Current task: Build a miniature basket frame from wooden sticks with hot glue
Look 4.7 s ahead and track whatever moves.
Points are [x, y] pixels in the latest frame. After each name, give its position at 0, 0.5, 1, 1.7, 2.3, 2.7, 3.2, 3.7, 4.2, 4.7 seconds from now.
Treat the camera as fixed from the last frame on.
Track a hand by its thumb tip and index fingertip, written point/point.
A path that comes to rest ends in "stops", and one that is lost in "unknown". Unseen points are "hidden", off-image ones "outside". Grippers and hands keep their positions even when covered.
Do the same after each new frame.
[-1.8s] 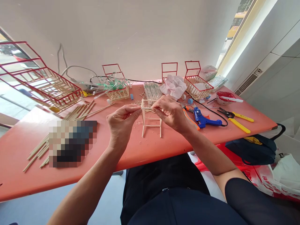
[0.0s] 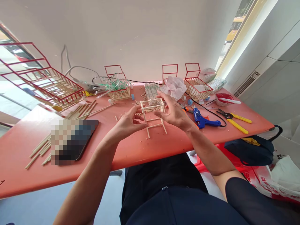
left hand: [147, 125]/[146, 109] [146, 117]/[145, 116] [145, 123]/[144, 122] [144, 123]/[144, 121] [142, 122]/[143, 120] [137, 109]/[135, 109] [143, 115]/[143, 113] [144, 113]/[145, 113] [143, 112]/[144, 113] [140, 112]/[139, 113]
right hand: [151, 112]/[154, 92] [155, 114]/[154, 110] [157, 115]/[160, 117] [158, 115]/[157, 113] [153, 121]/[156, 101] [158, 105]/[153, 102] [152, 106]/[149, 106] [151, 106]/[147, 107] [154, 105]/[148, 99] [160, 99]/[155, 99]

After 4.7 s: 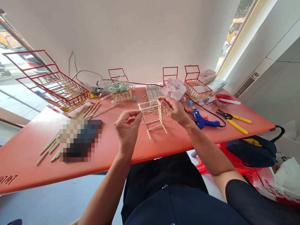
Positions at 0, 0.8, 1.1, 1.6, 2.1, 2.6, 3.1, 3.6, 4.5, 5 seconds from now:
unpainted wooden stick basket frame: [151, 117] [149, 123] [149, 123] [144, 121] [142, 120] [146, 115] [145, 114] [143, 114] [144, 125] [147, 127]
left hand: [141, 113]/[140, 114] [145, 115]/[140, 113] [144, 117]/[143, 116] [151, 113]/[147, 113] [129, 125]/[129, 120] [108, 117]/[114, 121] [111, 107]/[110, 103] [138, 107]/[139, 106] [143, 122]/[145, 125] [153, 137]/[155, 137]
right hand: [159, 100]/[155, 100] [161, 99]/[159, 112] [152, 115]/[150, 111] [149, 117]/[156, 117] [150, 116]/[157, 117] [154, 112]/[160, 112] [153, 111]/[160, 112] [153, 113]/[157, 115] [169, 96]/[165, 107] [175, 91]/[168, 104]

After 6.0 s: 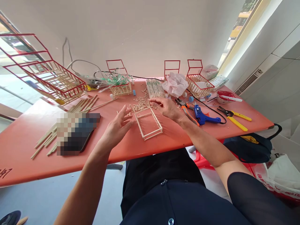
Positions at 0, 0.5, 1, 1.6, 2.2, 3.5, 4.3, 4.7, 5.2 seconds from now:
unpainted wooden stick basket frame: [148, 123] [149, 124] [150, 124] [159, 115] [156, 122] stops
left hand: [134, 120]/[127, 104] [137, 112]/[136, 117] [138, 111]/[134, 119] [142, 115]/[143, 116] [119, 106]/[124, 106] [150, 114]/[146, 112] [139, 119]/[140, 115] [147, 133]/[149, 129] [128, 125]/[131, 125]
right hand: [150, 104]/[146, 102] [150, 109]/[148, 107] [151, 109]/[152, 109] [163, 98]/[165, 102] [158, 105]/[160, 108] [158, 108]/[159, 110] [159, 106]/[159, 108] stops

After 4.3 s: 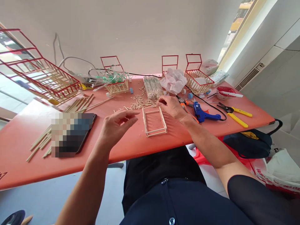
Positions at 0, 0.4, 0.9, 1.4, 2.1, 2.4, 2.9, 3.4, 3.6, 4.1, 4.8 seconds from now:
left hand: [137, 118]/[138, 114] [145, 132]/[147, 127] [125, 124]/[128, 123] [119, 128]/[116, 128] [111, 126]/[110, 128] [115, 124]/[114, 126] [119, 124]/[118, 129] [123, 127]/[124, 127] [120, 129]/[123, 132] [138, 131]/[140, 127] [133, 126]/[136, 123]

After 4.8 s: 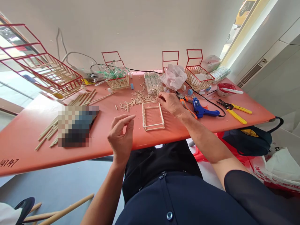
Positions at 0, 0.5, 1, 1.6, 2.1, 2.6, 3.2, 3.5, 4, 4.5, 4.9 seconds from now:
unpainted wooden stick basket frame: [153, 116] [153, 116] [153, 116] [155, 116] [153, 115] [155, 112] [155, 111] [155, 111] [152, 109] [150, 111] [149, 113]
left hand: [133, 120]/[136, 117] [123, 92]/[126, 93] [139, 105]/[140, 102] [144, 103]/[144, 106] [143, 102]/[144, 104] [137, 96]/[136, 95] [154, 121]/[157, 120] [155, 121]/[158, 122] [144, 110]/[147, 111] [141, 107]/[144, 108] [141, 108]/[144, 110]
right hand: [157, 99]/[157, 101] [163, 86]/[161, 85] [162, 95]/[161, 98] [159, 100]/[158, 101] [158, 99]/[158, 100] [162, 96]/[160, 97] [161, 97]/[160, 97] [163, 94]/[160, 95] [157, 94]/[153, 99] [152, 103]/[151, 108] [151, 105]/[151, 109]

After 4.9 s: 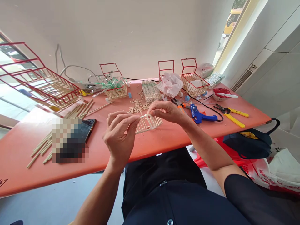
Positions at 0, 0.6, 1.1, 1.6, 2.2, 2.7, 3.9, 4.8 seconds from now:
short wooden stick piece: hidden hidden hidden hidden [162, 105] [160, 99] [164, 123] [159, 124]
left hand: [138, 118]/[142, 119] [140, 120]/[144, 119] [151, 130]/[157, 129] [155, 133]/[159, 133] [156, 133]/[159, 134] [149, 125]/[151, 124] [148, 126]/[151, 126] [150, 126]/[152, 128]
right hand: [149, 114]/[149, 117] [150, 110]/[145, 114] [165, 87]/[164, 101] [161, 97]/[162, 103] [163, 107]/[163, 107] [161, 99]/[160, 98] [165, 122]/[167, 124] [161, 123]/[163, 125]

